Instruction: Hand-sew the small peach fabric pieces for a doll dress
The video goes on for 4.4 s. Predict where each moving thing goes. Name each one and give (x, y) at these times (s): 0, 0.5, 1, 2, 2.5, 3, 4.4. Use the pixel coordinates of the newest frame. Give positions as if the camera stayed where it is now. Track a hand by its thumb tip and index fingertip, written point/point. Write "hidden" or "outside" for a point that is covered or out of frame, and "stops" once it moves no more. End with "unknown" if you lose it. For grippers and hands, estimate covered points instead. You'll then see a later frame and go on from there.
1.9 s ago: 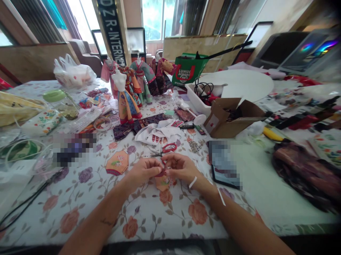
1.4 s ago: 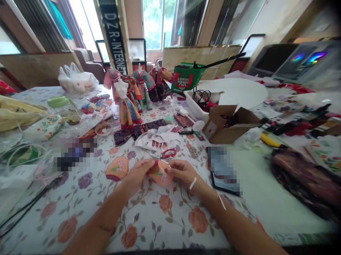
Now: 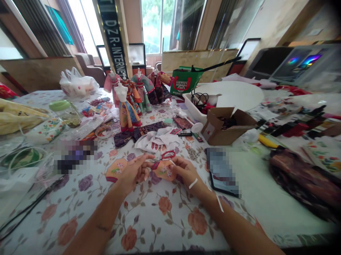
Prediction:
peach fabric piece with maroon trim: (164, 170) (162, 167) (158, 169) (156, 182) (164, 183) (162, 183) (160, 174)
left hand: (148, 154)/(154, 157) (158, 169)/(156, 157) (155, 165)/(155, 166) (158, 178)/(156, 179) (157, 176)/(156, 175) (159, 176)/(156, 175) (157, 166)/(151, 157)
right hand: (168, 165)/(169, 166) (166, 172)/(165, 173) (165, 176)/(162, 175) (161, 177)/(155, 171) (162, 173)/(166, 174) (162, 171)/(164, 175) (165, 166)/(165, 169)

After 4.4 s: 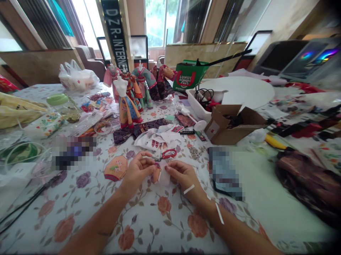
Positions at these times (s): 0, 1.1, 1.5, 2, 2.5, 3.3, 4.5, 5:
left hand: (157, 165)/(151, 156) (157, 167)/(154, 164) (158, 169)/(150, 160) (157, 165)/(153, 164) (157, 162)/(155, 161) (161, 169)/(152, 165) (160, 170)/(160, 164) (161, 170)/(160, 163)
right hand: (166, 166)/(165, 169) (165, 171)/(170, 174) (166, 172)/(169, 175) (160, 173)/(162, 174) (162, 171)/(161, 172) (166, 166)/(167, 168) (166, 167)/(166, 173) (164, 169)/(162, 170)

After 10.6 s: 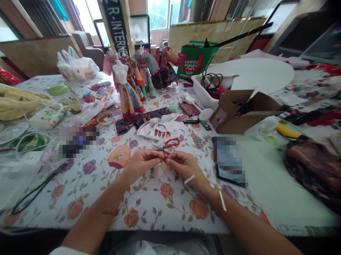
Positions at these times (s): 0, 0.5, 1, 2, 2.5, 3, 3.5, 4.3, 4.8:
left hand: (163, 160)/(164, 156) (164, 162)/(164, 158) (165, 161)/(162, 157) (167, 164)/(163, 154) (167, 163)/(163, 152) (166, 165)/(165, 153) (167, 166)/(166, 154) stops
right hand: (165, 159)/(167, 163) (165, 160)/(166, 163) (165, 160)/(164, 159) (164, 160)/(166, 164) (165, 160)/(166, 164) (171, 152)/(167, 162) (167, 156)/(168, 166) stops

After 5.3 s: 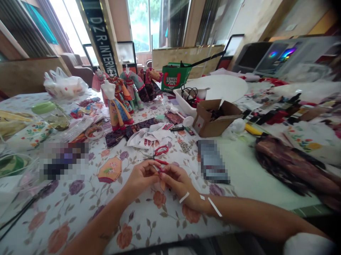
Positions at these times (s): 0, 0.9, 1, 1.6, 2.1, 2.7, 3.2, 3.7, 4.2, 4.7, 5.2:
peach fabric piece with maroon trim: (161, 181) (156, 172) (156, 172) (157, 173) (157, 174) (157, 174) (158, 175) (156, 172) (157, 175) (156, 170) (157, 174)
left hand: (164, 177)/(162, 166) (155, 168)/(152, 158) (156, 169)/(152, 159) (157, 170)/(155, 160) (157, 171)/(155, 160) (157, 172)/(155, 161) (157, 171)/(155, 161) (156, 170)/(153, 159) (157, 171)/(154, 160) (155, 169)/(151, 155) (158, 173)/(155, 158)
right hand: (161, 172)/(162, 177) (152, 160)/(153, 167) (151, 162)/(153, 168) (154, 164)/(156, 170) (155, 164)/(156, 171) (155, 162)/(157, 172) (155, 162)/(156, 173) (156, 160)/(158, 174) (157, 161)/(158, 174) (160, 157)/(154, 163) (154, 166)/(157, 170)

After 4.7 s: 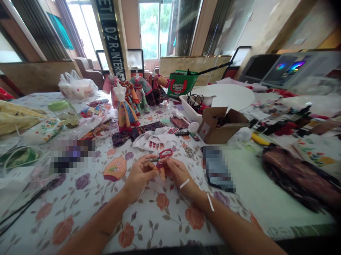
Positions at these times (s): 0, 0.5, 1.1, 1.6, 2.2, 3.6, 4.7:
left hand: (161, 170)/(157, 157) (162, 175)/(160, 160) (156, 165)/(155, 163) (153, 160)/(153, 160) (160, 168)/(155, 156) (158, 167)/(160, 164) (158, 168)/(160, 171)
right hand: (166, 159)/(159, 165) (160, 168)/(162, 172) (162, 163)/(160, 162) (164, 165)/(160, 165) (163, 166)/(160, 167) stops

